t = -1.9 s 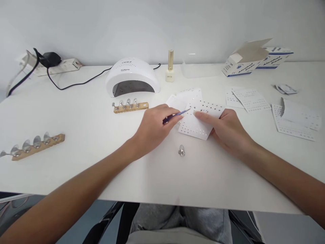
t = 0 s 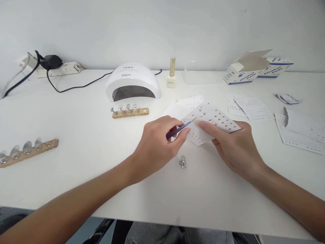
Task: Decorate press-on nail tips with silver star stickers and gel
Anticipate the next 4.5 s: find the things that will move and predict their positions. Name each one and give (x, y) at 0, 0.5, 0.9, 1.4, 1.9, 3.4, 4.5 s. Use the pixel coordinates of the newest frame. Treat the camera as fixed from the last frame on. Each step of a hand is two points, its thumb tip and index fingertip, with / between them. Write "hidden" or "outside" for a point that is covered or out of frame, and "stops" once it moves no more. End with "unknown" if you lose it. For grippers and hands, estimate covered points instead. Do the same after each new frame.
purple tweezers: (178, 129) (178, 127) (180, 129) (175, 124) (169, 121) (165, 129) (166, 130)
silver star sticker sheet: (208, 123) (208, 123) (211, 124) (210, 119) (203, 117) stops
nail tip on small metal stand: (182, 162) (182, 162) (182, 162) (182, 162) (182, 162) (195, 126) (196, 129)
left hand: (186, 128)/(183, 135) (187, 127)/(184, 136) (190, 129)/(188, 136) (180, 125)/(182, 129) (176, 120)/(178, 125) (178, 125)/(181, 127) (178, 127)/(181, 130)
right hand: (203, 122)/(202, 127) (202, 124)/(219, 143) (204, 122)/(214, 135) (206, 117)/(215, 99) (198, 158)/(192, 148) (200, 125)/(194, 127) (201, 126)/(193, 130)

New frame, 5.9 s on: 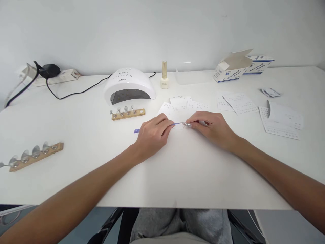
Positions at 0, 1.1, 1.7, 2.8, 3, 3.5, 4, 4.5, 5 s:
purple tweezers: (160, 127) (151, 107) (155, 110) (156, 112) (153, 108) (152, 107) (153, 109) stops
nail tip on small metal stand: (187, 125) (183, 139) (184, 141) (185, 142) (184, 143) (181, 142) (176, 155) (177, 159) (178, 158)
left hand: (171, 123)/(174, 126) (153, 95)/(147, 98) (160, 99)/(152, 100) (159, 99)/(152, 101) (157, 98)/(149, 99) (155, 97)/(149, 97) (155, 96)/(150, 98) (158, 96)/(152, 98) (160, 98)/(156, 99)
right hand: (191, 123)/(186, 126) (183, 141)/(180, 142) (183, 142)/(181, 144) (184, 142)/(182, 144) (183, 142)/(182, 145) (182, 143)/(179, 142) (177, 156)/(176, 153) (175, 164)/(174, 160) (189, 143)/(184, 140)

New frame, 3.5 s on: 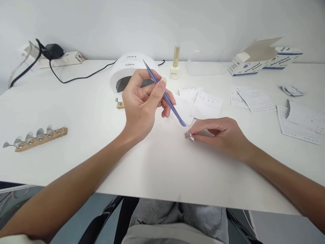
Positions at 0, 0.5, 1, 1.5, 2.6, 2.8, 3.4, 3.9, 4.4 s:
purple tweezers: (164, 94) (165, 96) (166, 96) (167, 97) (176, 113) (172, 113) (179, 125) stops
silver star sticker sheet: (207, 107) (207, 107) (207, 107) (207, 107) (203, 112) (201, 114) (199, 117) stops
nail tip on small metal stand: (190, 136) (184, 149) (184, 154) stops
left hand: (170, 82)/(161, 82) (169, 81)/(163, 82) (173, 80)/(165, 84) (175, 83)/(168, 85) (185, 114)/(180, 121) (182, 112)/(177, 120) (186, 125)/(174, 134) (187, 124)/(179, 133) (187, 124)/(177, 134)
right hand: (191, 137)/(188, 136) (184, 150)/(183, 148) (181, 159)/(181, 154) (200, 138)/(193, 134) (210, 108)/(204, 104) (203, 113)/(202, 110) (201, 115)/(200, 122) (200, 115)/(203, 124) (199, 115)/(204, 125)

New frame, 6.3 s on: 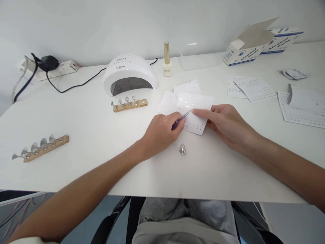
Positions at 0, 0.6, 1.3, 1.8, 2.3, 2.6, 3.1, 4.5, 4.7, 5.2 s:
purple tweezers: (177, 122) (177, 122) (175, 120) (174, 120) (172, 115) (170, 112) (169, 115) (166, 116) stops
silver star sticker sheet: (194, 113) (194, 114) (194, 112) (195, 112) (191, 104) stops
nail tip on small metal stand: (183, 150) (183, 150) (183, 150) (183, 150) (183, 150) (183, 150) (181, 150) (194, 109) stops
left hand: (183, 120)/(176, 130) (183, 120)/(176, 129) (181, 116)/(180, 127) (181, 118)/(179, 126) (177, 112)/(180, 119) (178, 110)/(178, 115) (177, 110)/(183, 110) (178, 112)/(176, 116) stops
right hand: (194, 110)/(200, 120) (194, 110)/(198, 120) (198, 106)/(198, 118) (197, 106)/(207, 121) (211, 101)/(210, 92) (193, 151)/(188, 140) (178, 154)/(180, 151) (194, 112)/(190, 110) stops

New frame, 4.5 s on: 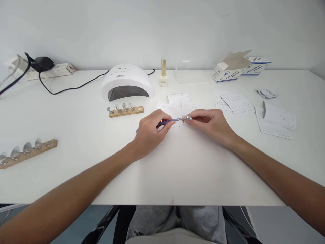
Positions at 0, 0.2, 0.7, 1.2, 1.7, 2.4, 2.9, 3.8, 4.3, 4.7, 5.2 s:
purple tweezers: (161, 124) (161, 124) (161, 124) (161, 125) (161, 125) (151, 87) (147, 98) (156, 104) (143, 96) (144, 96) (149, 99)
nail tip on small metal stand: (186, 119) (187, 118) (187, 119) (187, 119) (188, 118) (183, 130) (183, 132) (183, 133) (184, 133) (183, 136) (177, 146)
left hand: (172, 121)/(171, 124) (173, 121)/(171, 124) (173, 121)/(171, 124) (172, 122)/(171, 125) (173, 121)/(172, 124) (160, 91)/(155, 97) (148, 86)/(148, 96) (162, 96)/(158, 102) (150, 90)/(150, 97) (151, 89)/(146, 96) (155, 91)/(152, 98)
right hand: (187, 121)/(184, 120) (186, 120)/(184, 120) (186, 121)/(184, 120) (187, 120)/(184, 120) (186, 121)/(185, 120) (182, 138)/(182, 133) (181, 141)/(181, 136) (181, 141)/(181, 139) (181, 141)/(181, 139) (181, 141)/(181, 139) (178, 149)/(175, 147)

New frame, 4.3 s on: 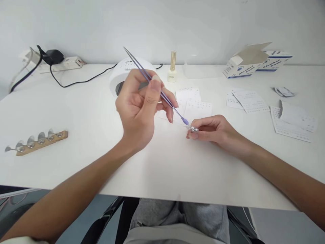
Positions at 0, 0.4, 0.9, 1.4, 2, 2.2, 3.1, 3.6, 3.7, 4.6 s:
purple tweezers: (156, 87) (156, 88) (160, 93) (163, 95) (164, 108) (167, 112) (169, 116) (175, 124) (176, 125) (177, 127)
silver star sticker sheet: (198, 112) (198, 112) (198, 112) (198, 112) (198, 112) (200, 114) (209, 101) (199, 104) (197, 107) (195, 108)
nail tip on small metal stand: (193, 129) (193, 132) (186, 142) (185, 147) stops
left hand: (164, 81)/(164, 89) (164, 80)/(158, 88) (168, 84)/(163, 92) (169, 87)/(167, 94) (172, 93)/(172, 102) (175, 100)/(175, 108) (179, 105)/(178, 113) (181, 122)/(172, 130) (181, 124)/(170, 132) (181, 126)/(170, 134)
right hand: (191, 137)/(190, 135) (191, 138)/(190, 135) (186, 146)/(183, 143) (184, 154)/(182, 148) (221, 97)/(216, 96) (210, 109)/(209, 102) (214, 105)/(211, 101) (201, 116)/(196, 105) (200, 116)/(196, 106) (200, 115)/(193, 109)

